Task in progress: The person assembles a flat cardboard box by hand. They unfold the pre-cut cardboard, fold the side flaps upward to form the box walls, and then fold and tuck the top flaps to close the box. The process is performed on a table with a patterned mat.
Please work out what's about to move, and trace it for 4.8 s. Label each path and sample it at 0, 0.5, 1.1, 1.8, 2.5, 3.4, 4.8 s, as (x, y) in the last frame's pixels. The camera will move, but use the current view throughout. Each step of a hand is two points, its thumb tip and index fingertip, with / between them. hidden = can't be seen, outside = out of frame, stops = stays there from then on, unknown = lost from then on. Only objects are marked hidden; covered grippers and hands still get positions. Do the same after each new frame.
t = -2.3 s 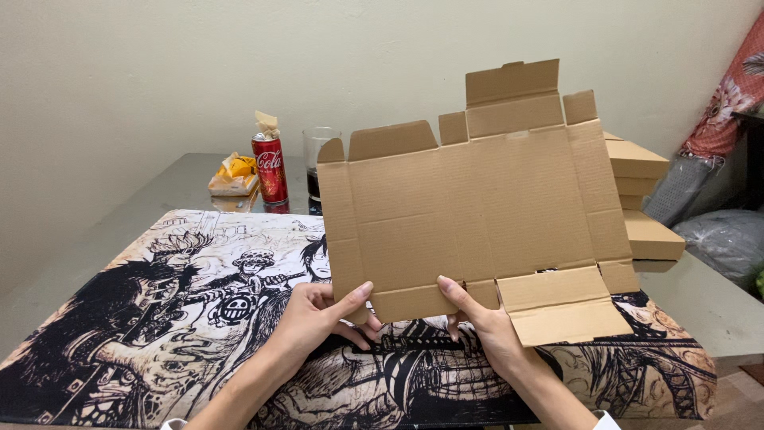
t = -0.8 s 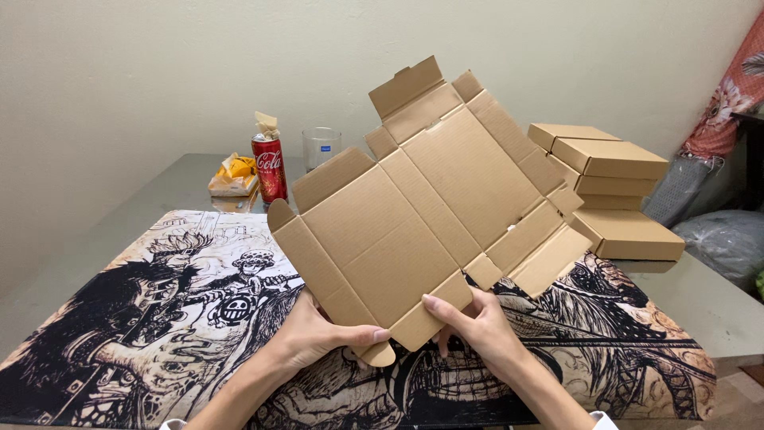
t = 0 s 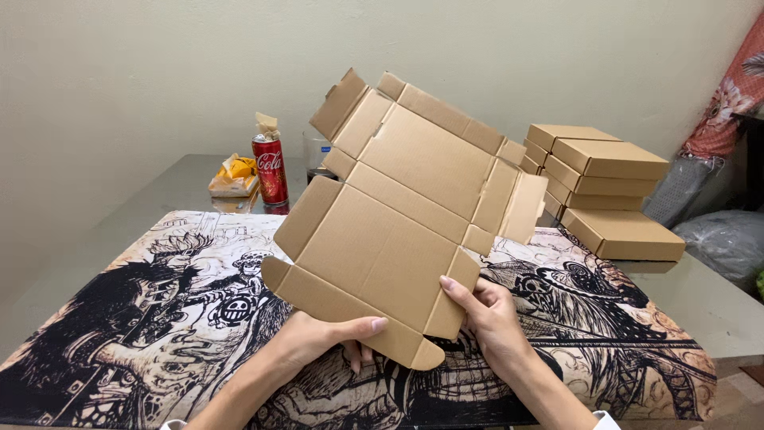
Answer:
flat pre-cut brown cardboard box blank: (403, 209) (412, 194) (411, 196) (407, 188) (420, 181) (404, 190) (400, 179)
left hand: (383, 324)/(376, 336) (382, 319)/(378, 327) (381, 314)/(377, 317) (369, 296)/(361, 277) (365, 289)/(367, 287) (371, 301)/(369, 293) (356, 283)/(363, 288)
right hand: (447, 284)/(437, 278) (429, 298)/(428, 299) (429, 296)/(428, 308) (445, 281)/(440, 274) (462, 270)/(454, 261) (466, 269)/(462, 258) (467, 269)/(461, 264)

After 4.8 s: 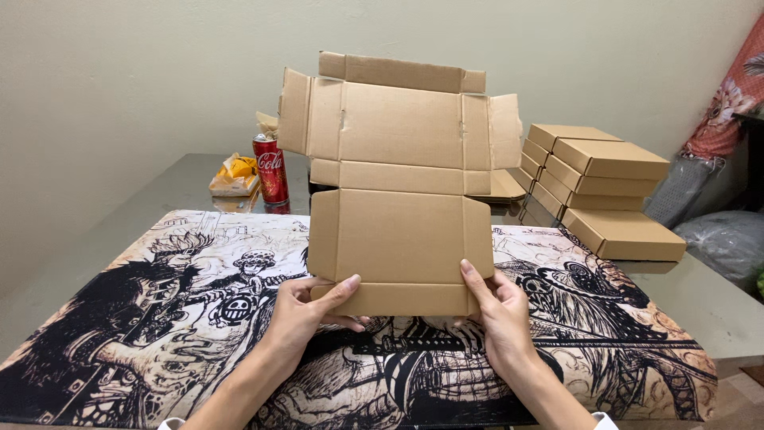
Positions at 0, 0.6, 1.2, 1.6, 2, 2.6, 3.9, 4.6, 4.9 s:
flat pre-cut brown cardboard box blank: (401, 178) (393, 174) (392, 171) (391, 170) (391, 165) (394, 172) (376, 212) (374, 218) (360, 212)
left hand: (356, 282)/(364, 288) (357, 283)/(364, 284) (356, 282)/(368, 278) (356, 284)/(364, 283) (358, 285)/(365, 284) (360, 287)/(370, 283) (378, 316)/(378, 328) (364, 299)/(369, 305) (381, 321)/(377, 303)
right hand: (467, 269)/(461, 263) (464, 271)/(459, 266) (471, 273)/(468, 272) (469, 272)/(469, 277) (470, 272)/(466, 271) (466, 271)/(461, 275) (465, 272)/(473, 269) (452, 287)/(455, 277) (448, 284)/(448, 276)

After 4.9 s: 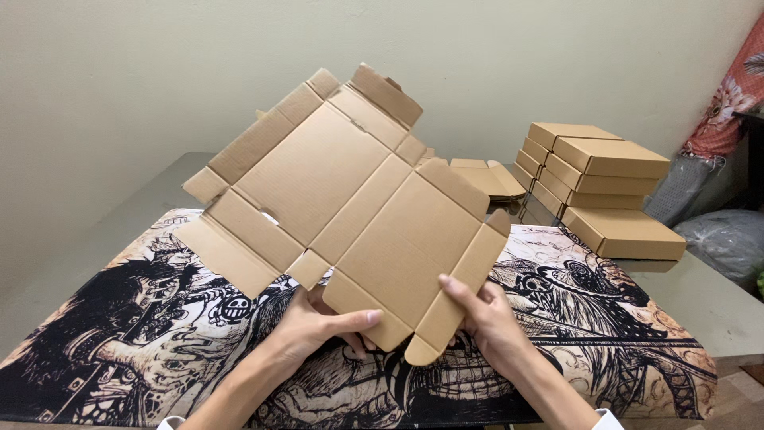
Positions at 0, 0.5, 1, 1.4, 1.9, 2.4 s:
flat pre-cut brown cardboard box blank: (359, 210) (330, 217) (317, 207) (304, 216) (322, 225) (404, 225)
left hand: (381, 319)/(377, 301) (393, 329)/(375, 356) (377, 308)/(374, 337) (388, 314)/(376, 335) (361, 327)/(374, 323) (275, 242)/(327, 251)
right hand: (448, 282)/(448, 275) (434, 293)/(423, 285) (424, 300)/(416, 304) (435, 294)/(427, 307) (438, 288)/(440, 313) (518, 262)/(511, 276)

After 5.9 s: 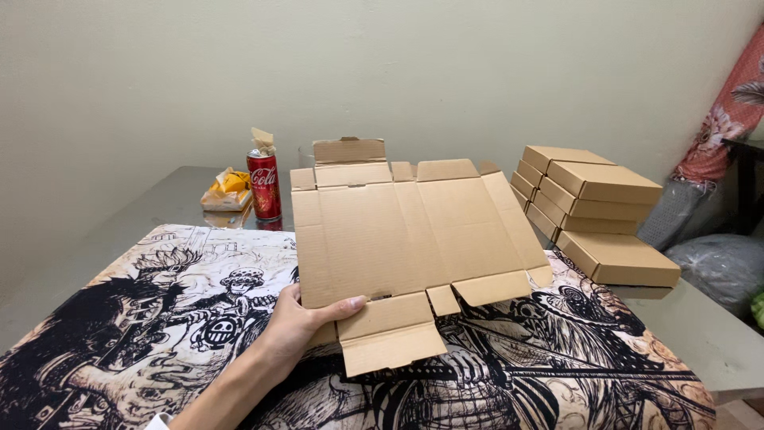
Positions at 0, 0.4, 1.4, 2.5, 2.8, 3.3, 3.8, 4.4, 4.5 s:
flat pre-cut brown cardboard box blank: (414, 235) (407, 230) (412, 250) (422, 254) (422, 258) (396, 226) stops
left hand: (361, 304)/(351, 288) (360, 301)/(350, 283) (355, 322)/(347, 301) (354, 333)/(353, 311) (359, 339)/(352, 304) (360, 335)/(353, 304) (365, 369)/(359, 317) stops

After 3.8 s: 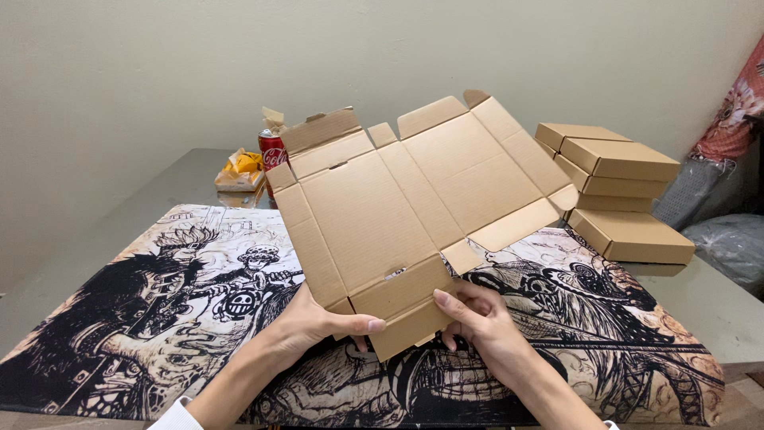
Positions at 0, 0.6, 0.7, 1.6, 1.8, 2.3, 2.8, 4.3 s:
flat pre-cut brown cardboard box blank: (418, 201) (416, 201) (416, 197) (413, 194) (416, 192) (425, 200) (423, 206) (387, 190)
left hand: (382, 328)/(375, 283) (384, 331)/(377, 279) (385, 330)/(376, 283) (387, 326)/(375, 288) (387, 328)/(375, 286) (390, 334)/(382, 287) (378, 290)/(377, 282) (384, 311)/(384, 321)
right hand: (437, 297)/(434, 303) (438, 294)/(439, 302) (438, 293)/(442, 304) (445, 289)/(445, 288) (447, 288)/(445, 287) (424, 307)/(424, 314) (427, 302)/(422, 302) (470, 269)/(461, 274)

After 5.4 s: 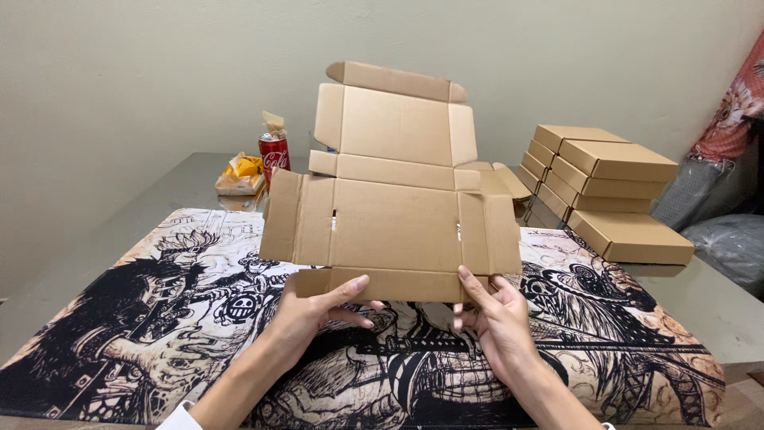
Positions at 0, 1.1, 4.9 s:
flat pre-cut brown cardboard box blank: (395, 182) (406, 179) (417, 183)
right hand: (463, 277)/(469, 272) (469, 272)/(475, 267) (474, 259)/(472, 257)

